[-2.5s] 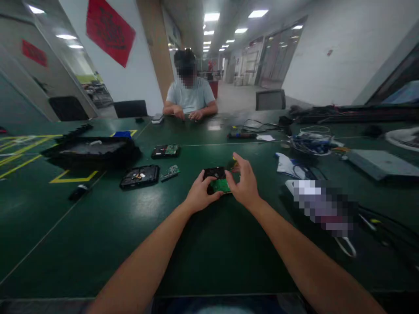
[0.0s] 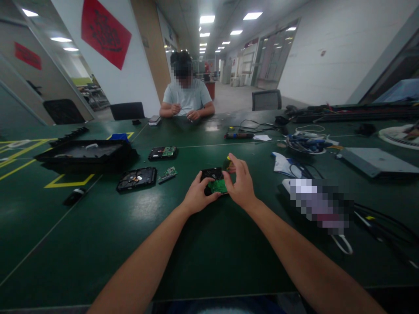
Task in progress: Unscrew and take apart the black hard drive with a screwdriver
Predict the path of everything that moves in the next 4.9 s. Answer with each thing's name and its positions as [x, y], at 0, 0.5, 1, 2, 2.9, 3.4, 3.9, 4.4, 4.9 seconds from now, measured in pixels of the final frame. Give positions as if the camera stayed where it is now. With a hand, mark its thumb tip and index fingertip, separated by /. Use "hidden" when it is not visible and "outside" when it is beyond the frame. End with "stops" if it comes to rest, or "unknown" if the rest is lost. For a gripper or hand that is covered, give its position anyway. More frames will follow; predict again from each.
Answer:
yellow and black screwdriver: [225, 167] [225, 167] [225, 167] [226, 167] [226, 167] [226, 167] [225, 168] [228, 166] [264, 177]
right hand: [226, 172]/[228, 153] [225, 172]/[228, 154] [226, 172]/[227, 154] [226, 171]/[227, 153] [225, 172]/[228, 154] [225, 172]/[228, 154] [226, 172]/[227, 153] [228, 171]/[232, 152] [255, 166]/[255, 161]

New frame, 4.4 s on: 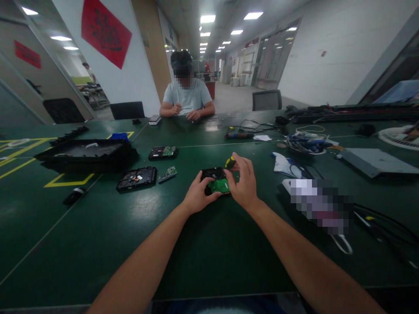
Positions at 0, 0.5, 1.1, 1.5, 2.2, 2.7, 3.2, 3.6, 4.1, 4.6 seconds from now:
yellow and black screwdriver: [229, 166] [265, 177] [249, 181] [244, 181] [243, 184] [242, 182] [236, 179] [238, 177] [235, 170] [249, 172]
right hand: [229, 171]/[233, 152] [255, 167]/[256, 161] [239, 176]/[239, 175] [237, 176]/[236, 175] [233, 181]/[233, 180] [233, 180]/[231, 178] [227, 178]/[225, 177] [228, 178]/[227, 176] [228, 175]/[227, 171] [232, 164]/[238, 161]

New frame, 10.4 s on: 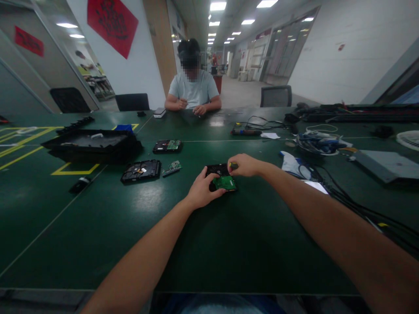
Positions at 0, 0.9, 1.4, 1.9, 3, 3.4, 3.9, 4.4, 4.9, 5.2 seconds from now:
yellow and black screwdriver: [234, 167] [234, 167] [246, 158] stops
right hand: [232, 174]/[230, 173] [233, 175]/[231, 173] [236, 153]/[233, 147] [239, 161]/[238, 151] [245, 167]/[247, 149] [243, 162]/[250, 144] [242, 165]/[252, 146] [243, 165]/[252, 147] [243, 166]/[251, 146] [241, 165]/[249, 147]

